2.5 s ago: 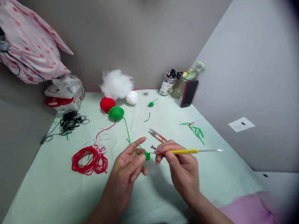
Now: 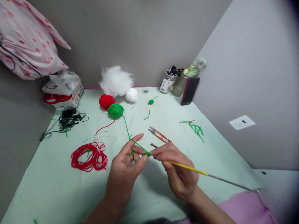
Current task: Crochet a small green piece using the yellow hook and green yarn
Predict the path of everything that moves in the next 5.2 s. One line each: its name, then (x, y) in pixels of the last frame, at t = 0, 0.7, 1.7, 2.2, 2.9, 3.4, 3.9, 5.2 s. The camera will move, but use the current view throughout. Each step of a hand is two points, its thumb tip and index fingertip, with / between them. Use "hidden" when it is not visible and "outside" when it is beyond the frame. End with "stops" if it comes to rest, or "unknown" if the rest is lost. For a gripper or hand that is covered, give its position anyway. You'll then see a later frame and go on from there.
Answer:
yellow-handled crochet hook: (195, 170) (189, 150) (178, 153) (174, 147) (167, 192) (181, 155) (176, 149) (184, 146)
left hand: (148, 153)/(140, 135) (148, 152)/(141, 135) (150, 152)/(145, 136) (148, 151)/(146, 138) (146, 155)/(138, 136) (151, 153)/(145, 139) (151, 154)/(147, 140) (150, 153)/(145, 138)
right hand: (164, 161)/(154, 162) (166, 152)/(159, 154) (159, 152)/(152, 153) (161, 148)/(155, 150) (153, 165)/(142, 162) (157, 154)/(150, 153) (160, 149)/(154, 151) (165, 148)/(158, 149)

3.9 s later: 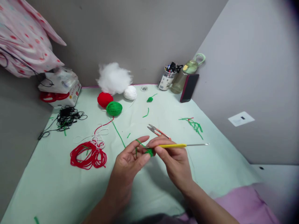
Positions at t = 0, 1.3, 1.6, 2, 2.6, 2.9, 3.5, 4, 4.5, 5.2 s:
yellow-handled crochet hook: (175, 146) (183, 142) (183, 141) (168, 196) (174, 174) (184, 148) (181, 139) (181, 148) (187, 145) (193, 161)
small green crochet piece: (149, 152) (148, 152) (146, 151) (145, 152) (144, 148) (142, 151) (147, 153) (149, 153) (146, 152) (147, 152)
left hand: (149, 150)/(146, 138) (148, 150)/(143, 135) (145, 149)/(141, 136) (148, 152)/(141, 136) (146, 148)/(142, 136) (144, 148)/(143, 138) (146, 149)/(144, 139) (150, 150)/(148, 142) (146, 148)/(145, 147) (147, 148)/(145, 148)
right hand: (158, 145)/(152, 147) (163, 144)/(156, 146) (164, 145)/(156, 148) (151, 162)/(140, 160) (152, 155)/(142, 152) (160, 150)/(153, 150) (164, 144)/(157, 147) (159, 146)/(152, 148) (167, 146)/(159, 146) (165, 157)/(157, 156)

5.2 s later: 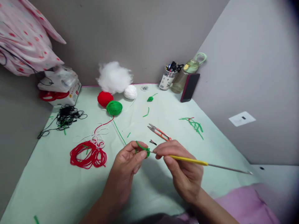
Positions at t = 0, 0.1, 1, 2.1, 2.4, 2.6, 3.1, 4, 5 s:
yellow-handled crochet hook: (194, 161) (195, 161) (194, 161) (193, 164) (190, 155) (180, 157) (179, 138) (196, 162) (191, 155)
small green crochet piece: (147, 152) (148, 152) (147, 153) (152, 158) (153, 158) (151, 156) (152, 153) (147, 153) (147, 153)
left hand: (148, 148)/(146, 148) (148, 148)/(146, 148) (148, 149)/(146, 150) (154, 154)/(152, 152) (154, 154)/(148, 137) (156, 155)/(144, 133) (150, 151)/(146, 135) (148, 153)/(142, 137) (146, 151)/(140, 136)
right hand: (166, 157)/(158, 156) (165, 155)/(158, 155) (164, 155)/(157, 156) (162, 154)/(155, 155) (162, 152)/(155, 154) (156, 156)/(150, 156) (167, 142)/(161, 144) (164, 158)/(156, 158) (163, 154)/(155, 155)

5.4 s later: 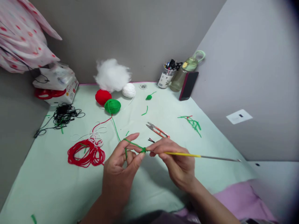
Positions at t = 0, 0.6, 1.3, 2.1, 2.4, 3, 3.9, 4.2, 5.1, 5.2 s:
yellow-handled crochet hook: (188, 155) (187, 151) (173, 201) (180, 174) (178, 171) (166, 186) (181, 144) (181, 142) (174, 143) (175, 140)
small green crochet piece: (143, 150) (143, 147) (143, 147) (141, 145) (139, 144) (144, 149) (142, 152) (143, 152) (146, 150) (146, 149)
left hand: (143, 152)/(136, 137) (143, 146)/(135, 131) (143, 147)/(136, 134) (141, 145)/(134, 132) (140, 144)/(131, 132) (145, 147)/(141, 131) (143, 148)/(141, 131) (144, 148)/(142, 132) (148, 148)/(144, 134) (147, 147)/(144, 133)
right hand: (160, 155)/(151, 158) (161, 148)/(154, 151) (150, 161)/(143, 154) (153, 155)/(146, 156) (151, 156)/(142, 156) (150, 157)/(140, 155) (162, 147)/(157, 147) (163, 146)/(159, 147) (155, 145)/(150, 145) (157, 143)/(151, 143)

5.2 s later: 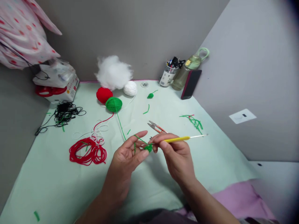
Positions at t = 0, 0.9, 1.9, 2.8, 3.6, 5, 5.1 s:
yellow-handled crochet hook: (179, 139) (185, 178) (177, 144) (178, 141) (188, 147) (191, 164) (191, 179)
small green crochet piece: (149, 148) (142, 147) (147, 151) (147, 148) (142, 147) (143, 149) (144, 149)
left hand: (150, 147)/(146, 133) (146, 150)/(141, 138) (149, 150)/(148, 136) (150, 147)/(144, 131) (146, 143)/(145, 131) (147, 147)/(140, 131) (148, 149)/(139, 131)
right hand: (160, 142)/(154, 142) (154, 159)/(145, 158) (158, 147)/(153, 148) (156, 144)/(151, 144) (160, 144)/(154, 143) (160, 155)/(151, 155) (156, 158)/(146, 158)

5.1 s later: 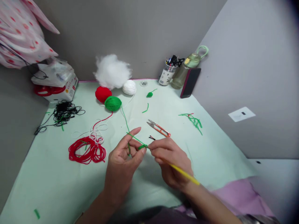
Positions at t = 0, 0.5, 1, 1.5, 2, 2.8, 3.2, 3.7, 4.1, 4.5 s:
yellow-handled crochet hook: (188, 176) (179, 136) (185, 145) (185, 140) (177, 141) (176, 135) (179, 134) (173, 183) (182, 138) (184, 149)
left hand: (147, 147)/(138, 129) (146, 144)/(141, 128) (145, 147)/(138, 130) (143, 143)/(140, 129) (148, 145)/(144, 131) (146, 144)/(145, 133) (143, 145)/(143, 134) (149, 149)/(141, 132) (145, 144)/(142, 131) (145, 142)/(146, 133)
right hand: (154, 156)/(144, 155) (161, 138)/(154, 142) (161, 146)/(152, 148) (162, 143)/(154, 144) (157, 142)/(151, 144) (159, 138)/(152, 139) (163, 139)/(155, 142) (150, 156)/(141, 154) (161, 141)/(153, 141) (157, 147)/(150, 143)

